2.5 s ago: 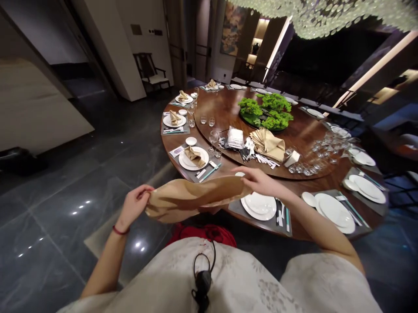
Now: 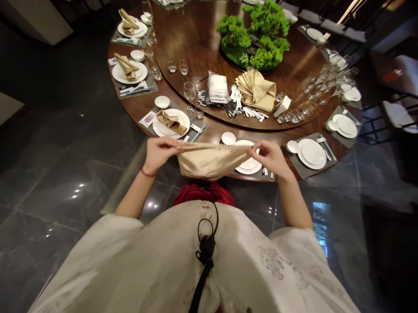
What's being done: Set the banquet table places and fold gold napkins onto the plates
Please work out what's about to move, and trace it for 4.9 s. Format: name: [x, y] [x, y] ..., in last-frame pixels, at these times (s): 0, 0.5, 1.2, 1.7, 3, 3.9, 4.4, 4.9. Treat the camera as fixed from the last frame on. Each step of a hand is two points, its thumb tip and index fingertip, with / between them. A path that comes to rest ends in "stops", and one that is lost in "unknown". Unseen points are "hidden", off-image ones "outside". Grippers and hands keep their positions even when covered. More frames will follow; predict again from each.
gold cloth napkin: [210, 160] [239, 101] [206, 146] [206, 147] [205, 155] [205, 162] [204, 170] [221, 178]
left hand: [186, 148]/[180, 147] [206, 79]/[201, 66] [191, 170]/[189, 171] [189, 167]/[188, 168] [189, 160]/[186, 162] [190, 161]/[190, 161] unknown

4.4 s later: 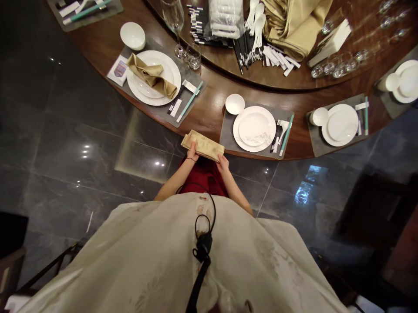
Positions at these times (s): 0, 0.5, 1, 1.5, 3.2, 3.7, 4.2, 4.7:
gold cloth napkin: [203, 145] [222, 159] [221, 156] [208, 133] [225, 135] [257, 133] [262, 133] [253, 133]
right hand: [219, 154]/[219, 154] [216, 154]/[216, 154] [218, 147]/[219, 147] [212, 138]/[213, 138] unknown

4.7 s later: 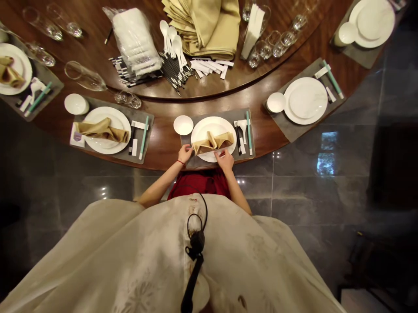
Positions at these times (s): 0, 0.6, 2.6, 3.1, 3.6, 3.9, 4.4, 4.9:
gold cloth napkin: [212, 143] [215, 141] [206, 137] [206, 137] [209, 139] stops
white and purple wipe packet: hidden hidden hidden [132, 87] [184, 153] [192, 154] stops
right hand: [217, 152]/[220, 154] [225, 152]/[224, 155] [206, 118]/[210, 124] [206, 121]/[209, 127] [207, 139]/[211, 143] [215, 144]/[217, 147] [209, 122]/[211, 126] [192, 89]/[193, 88]

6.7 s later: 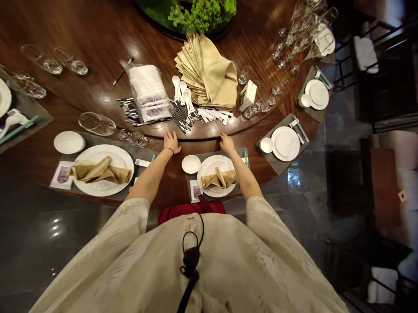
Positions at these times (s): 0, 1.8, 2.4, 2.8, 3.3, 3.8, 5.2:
large wooden turntable: [180, 43] [186, 46] [189, 42] [195, 43] [201, 59] [202, 59] [238, 63]
tall stemmed glass: hidden hidden hidden [288, 99] [266, 112] [223, 142] [220, 145]
small glass tumbler: [276, 91] [276, 91] [276, 91] [276, 91] [276, 91] [276, 91] [251, 165]
left hand: [182, 148]/[174, 133] [198, 142]/[185, 130] [202, 128]/[197, 132] [225, 149]/[225, 141] [200, 151]/[203, 142] [193, 148]/[195, 142] [228, 223]/[225, 217]
right hand: [224, 143]/[221, 136] [200, 147]/[197, 135] [250, 132]/[251, 137] [268, 108]/[268, 110] [249, 120]/[248, 121] [216, 147]/[214, 144] [232, 150]/[237, 138]

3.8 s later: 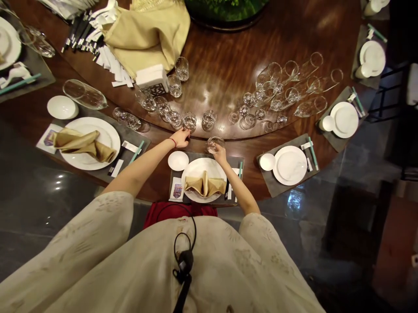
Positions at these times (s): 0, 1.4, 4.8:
large wooden turntable: [212, 48] [251, 59] [272, 46]
small glass tumbler: [208, 120] [227, 149] [223, 150]
left hand: [186, 143]/[190, 138] [196, 235]/[195, 227] unknown
right hand: [211, 149]/[210, 145] [227, 157]/[235, 145] [300, 121]/[294, 119]

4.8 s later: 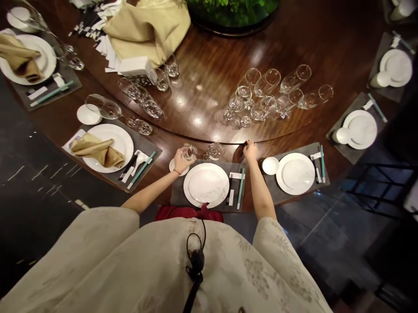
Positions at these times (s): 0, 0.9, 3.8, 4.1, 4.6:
large wooden turntable: [225, 48] [233, 42] hidden hidden hidden
right hand: [247, 147]/[245, 143] [262, 138]/[269, 137] [26, 286]/[34, 267] outside outside

